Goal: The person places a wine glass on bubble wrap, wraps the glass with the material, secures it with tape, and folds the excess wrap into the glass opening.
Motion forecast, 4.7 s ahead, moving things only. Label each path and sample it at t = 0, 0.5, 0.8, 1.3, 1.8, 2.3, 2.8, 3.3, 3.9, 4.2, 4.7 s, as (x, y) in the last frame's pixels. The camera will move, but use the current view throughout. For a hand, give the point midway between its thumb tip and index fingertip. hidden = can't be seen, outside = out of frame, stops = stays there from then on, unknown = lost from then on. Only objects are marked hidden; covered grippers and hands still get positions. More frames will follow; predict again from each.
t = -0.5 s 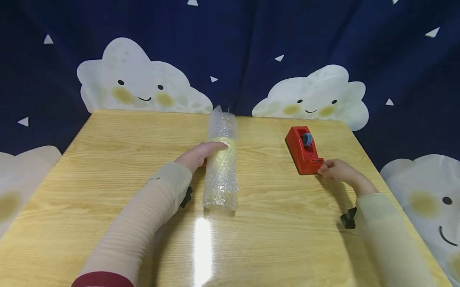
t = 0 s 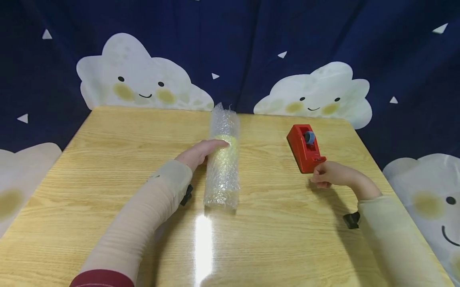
piece of clear tape: (313, 176) (300, 170) (280, 153) (239, 148) (233, 145) (230, 147) (231, 149) (230, 150) (234, 152) stops
right hand: (318, 182) (298, 170) (279, 154) (243, 149) (236, 146) (233, 148) (234, 149) (235, 150) (236, 151) stops

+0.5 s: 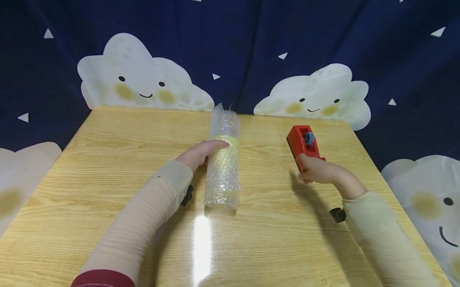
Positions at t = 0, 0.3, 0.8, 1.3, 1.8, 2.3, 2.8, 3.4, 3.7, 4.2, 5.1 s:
piece of clear tape: (300, 171) (280, 153) (240, 149) (234, 145) (230, 148) (231, 150) (231, 151) (234, 152) (234, 153) (234, 154) hidden
right hand: (297, 170) (280, 154) (243, 150) (237, 146) (233, 149) (234, 150) (235, 150) (237, 151) (237, 152) stops

